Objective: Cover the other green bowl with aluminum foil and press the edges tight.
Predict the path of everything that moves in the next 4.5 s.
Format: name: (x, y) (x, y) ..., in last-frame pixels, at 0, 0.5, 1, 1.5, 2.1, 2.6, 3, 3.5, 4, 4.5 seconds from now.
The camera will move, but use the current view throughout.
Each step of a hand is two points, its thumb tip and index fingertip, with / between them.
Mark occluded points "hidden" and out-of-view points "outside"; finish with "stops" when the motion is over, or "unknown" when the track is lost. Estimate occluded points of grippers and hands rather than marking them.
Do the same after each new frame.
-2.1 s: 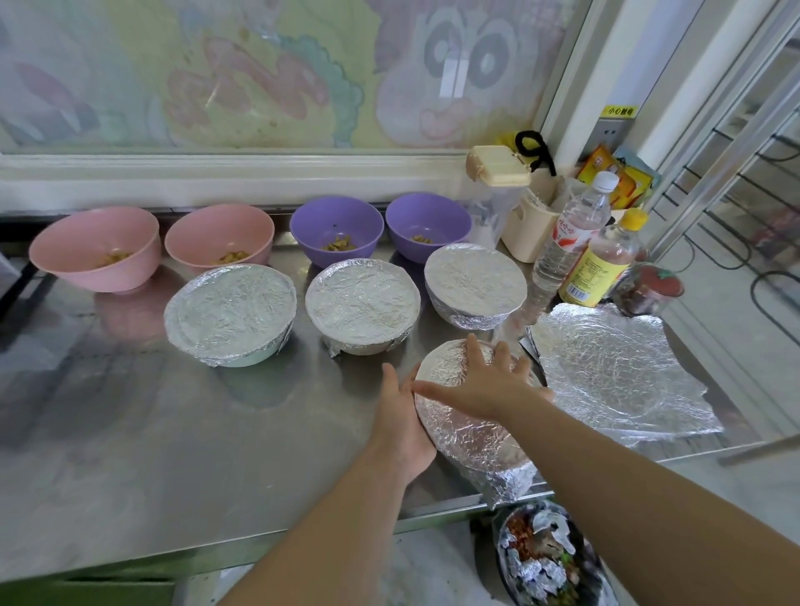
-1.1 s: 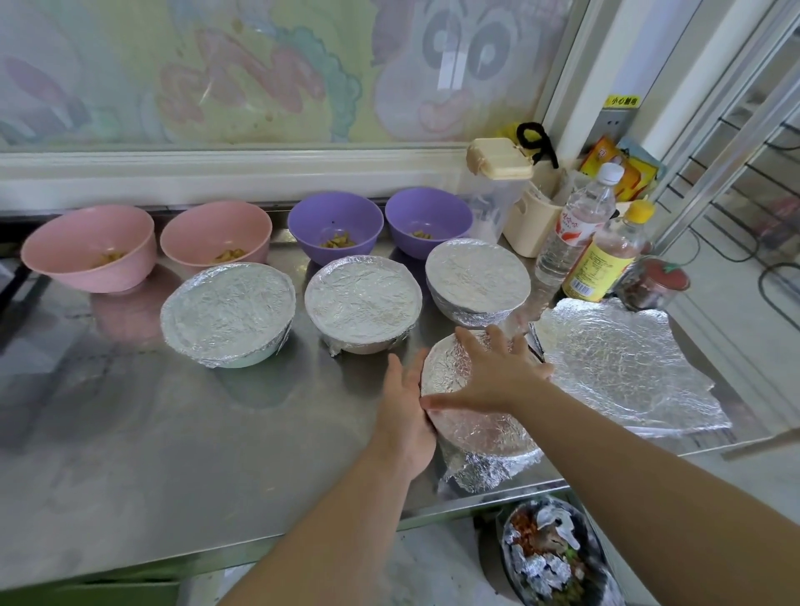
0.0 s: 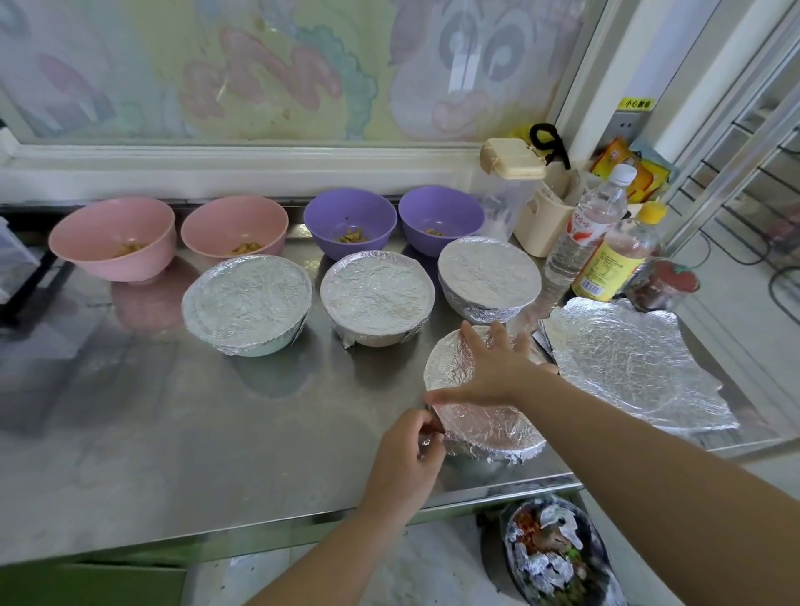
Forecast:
left hand: (439, 439)/(441, 434) (433, 421)/(435, 416) (438, 424)/(431, 426) (422, 406)/(438, 414) (394, 369)/(453, 361) (410, 339)/(454, 347) (415, 340)/(466, 359) (420, 336)/(463, 361) (407, 354)/(426, 364) (385, 341)/(411, 340)
right hand: (427, 401)/(462, 324) (425, 401)/(464, 325) (424, 403)/(465, 326) (423, 402)/(465, 326) (420, 396)/(465, 325) (421, 401)/(468, 326) (418, 399)/(468, 325) (413, 394)/(470, 327) (417, 383)/(440, 326) (432, 385)/(474, 314)

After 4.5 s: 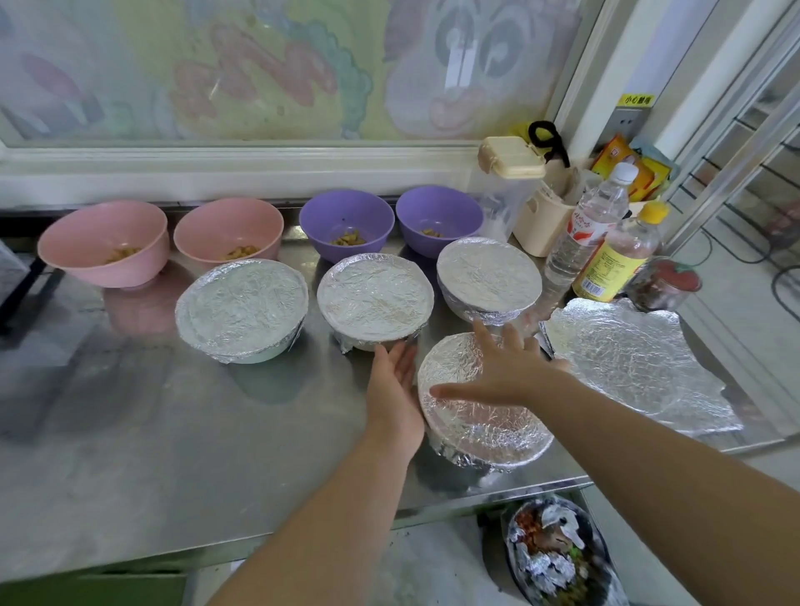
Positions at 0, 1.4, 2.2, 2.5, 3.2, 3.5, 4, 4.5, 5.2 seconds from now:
left hand: (384, 346)/(410, 344) (431, 441)/(431, 438) (403, 396)/(435, 390) (394, 388)/(427, 378) (391, 355)/(421, 344) (416, 409)/(418, 404) (416, 438)/(418, 416) (418, 433)/(418, 422) (419, 420)/(407, 416)
right hand: (433, 392)/(474, 317) (418, 411)/(453, 329) (417, 410)/(455, 329) (414, 410)/(455, 329) (412, 405)/(459, 329) (423, 378)/(486, 325) (407, 413)/(438, 328) stops

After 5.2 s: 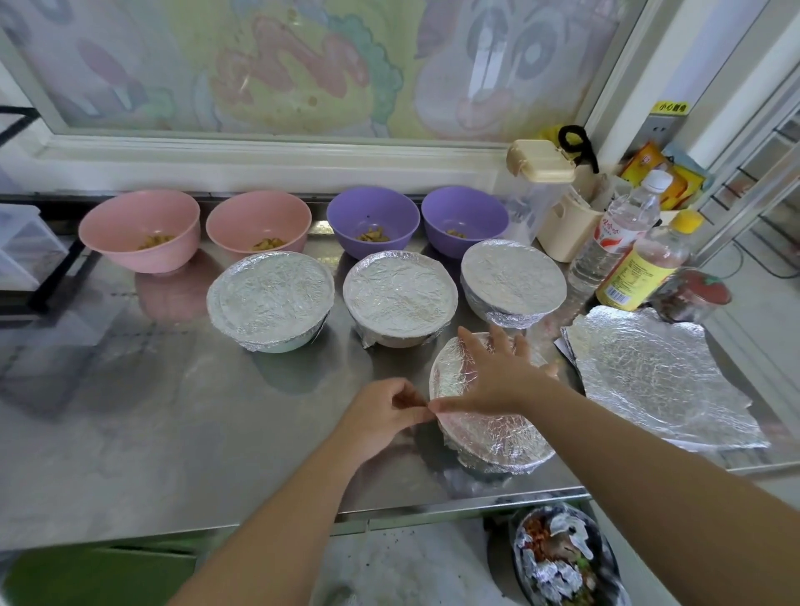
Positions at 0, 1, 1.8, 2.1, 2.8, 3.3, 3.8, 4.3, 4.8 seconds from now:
left hand: (439, 418)/(427, 413) (443, 445)/(434, 434) (433, 442)/(432, 434) (430, 417)/(431, 407) (413, 391)/(415, 388) (433, 438)/(443, 431) (439, 424)/(436, 426) (414, 435)/(427, 418) (438, 424)/(449, 396)
right hand: (429, 411)/(459, 329) (420, 399)/(468, 328) (421, 403)/(471, 330) (420, 401)/(470, 330) (432, 388)/(487, 324) (426, 411)/(470, 330) (423, 404)/(478, 332) (430, 386)/(488, 324) (433, 426)/(466, 335)

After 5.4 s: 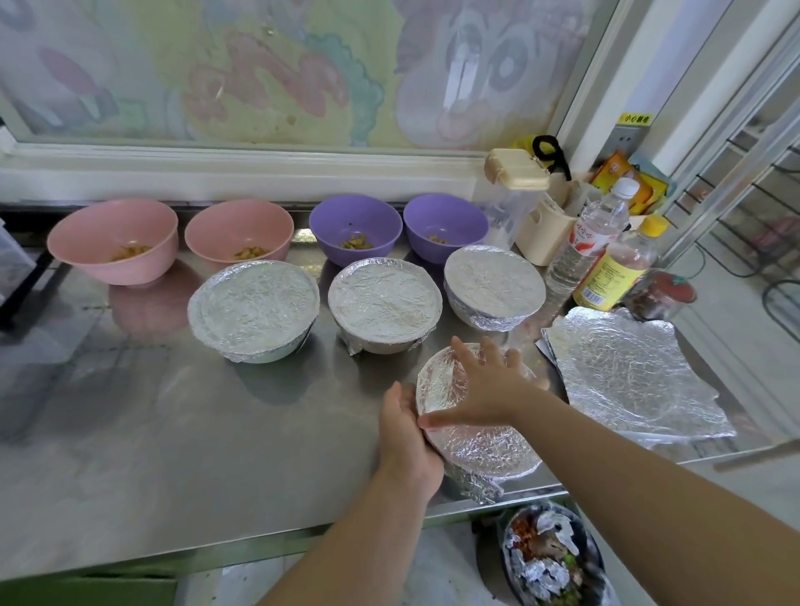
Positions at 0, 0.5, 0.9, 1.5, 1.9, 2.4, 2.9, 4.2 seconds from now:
left hand: (403, 386)/(441, 378) (399, 384)/(415, 375) (406, 396)/(429, 394) (421, 435)/(427, 401) (435, 435)/(436, 429) (429, 443)/(424, 445) (417, 452)/(434, 438) (388, 400)/(408, 395)

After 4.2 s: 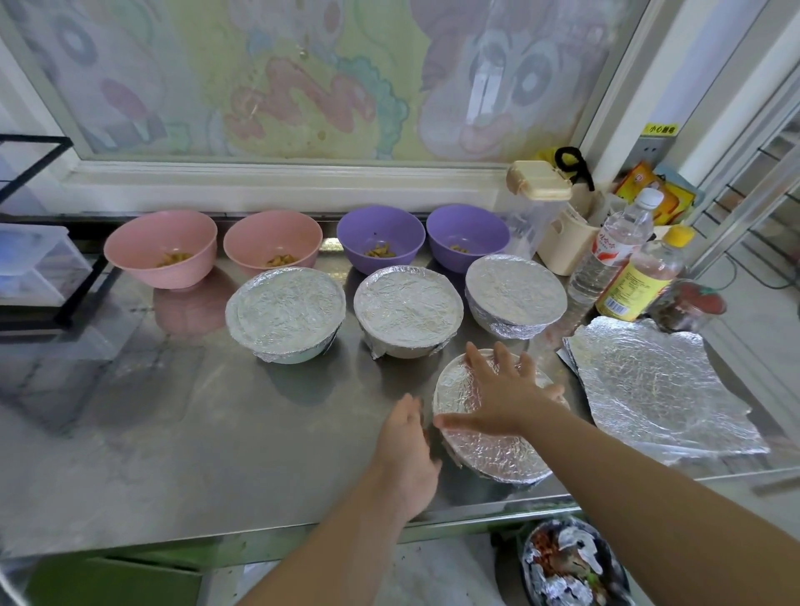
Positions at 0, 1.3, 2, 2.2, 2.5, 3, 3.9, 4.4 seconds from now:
left hand: (409, 402)/(429, 398) (410, 374)/(434, 371) (427, 381)/(451, 377) (423, 366)/(444, 370) (440, 456)/(449, 454) (472, 489)/(460, 472) (461, 462)/(461, 468) (473, 471)/(468, 462)
right hand: (434, 425)/(469, 345) (432, 391)/(491, 339) (452, 385)/(501, 342) (460, 394)/(509, 341) (441, 430)/(464, 346) stops

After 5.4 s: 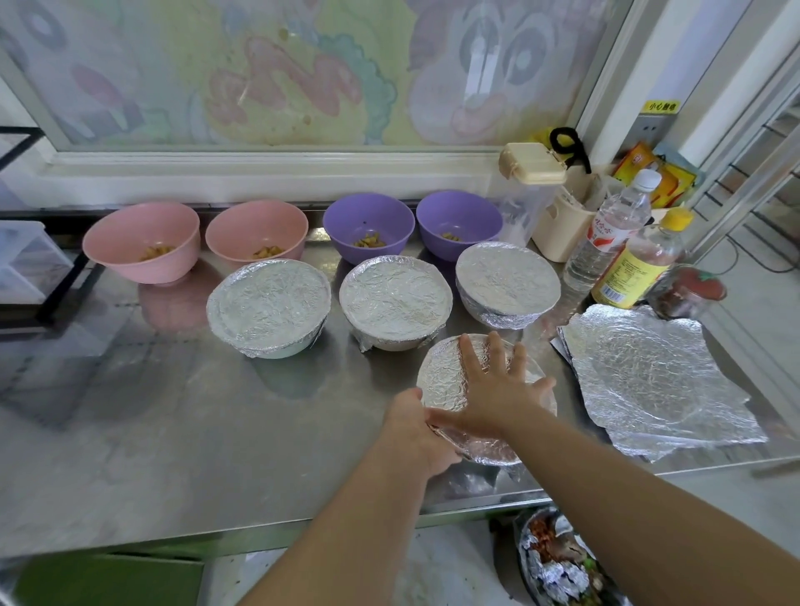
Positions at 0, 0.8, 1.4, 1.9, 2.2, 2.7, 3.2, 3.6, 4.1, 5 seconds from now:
left hand: (433, 386)/(448, 406) (428, 385)/(459, 396) (430, 385)/(465, 393) (434, 383)/(457, 384) (434, 366)/(444, 369) (438, 351)/(443, 345) (485, 471)/(484, 475) (486, 462)/(494, 467) (470, 453)/(475, 444) (452, 394)/(483, 395)
right hand: (420, 417)/(466, 339) (440, 455)/(476, 341) (441, 459)/(473, 348) (444, 437)/(493, 340) (475, 381)/(527, 332) (477, 375)/(536, 338) (437, 406)/(465, 324) (435, 409)/(465, 324) (435, 409)/(465, 324) (439, 391)/(476, 317)

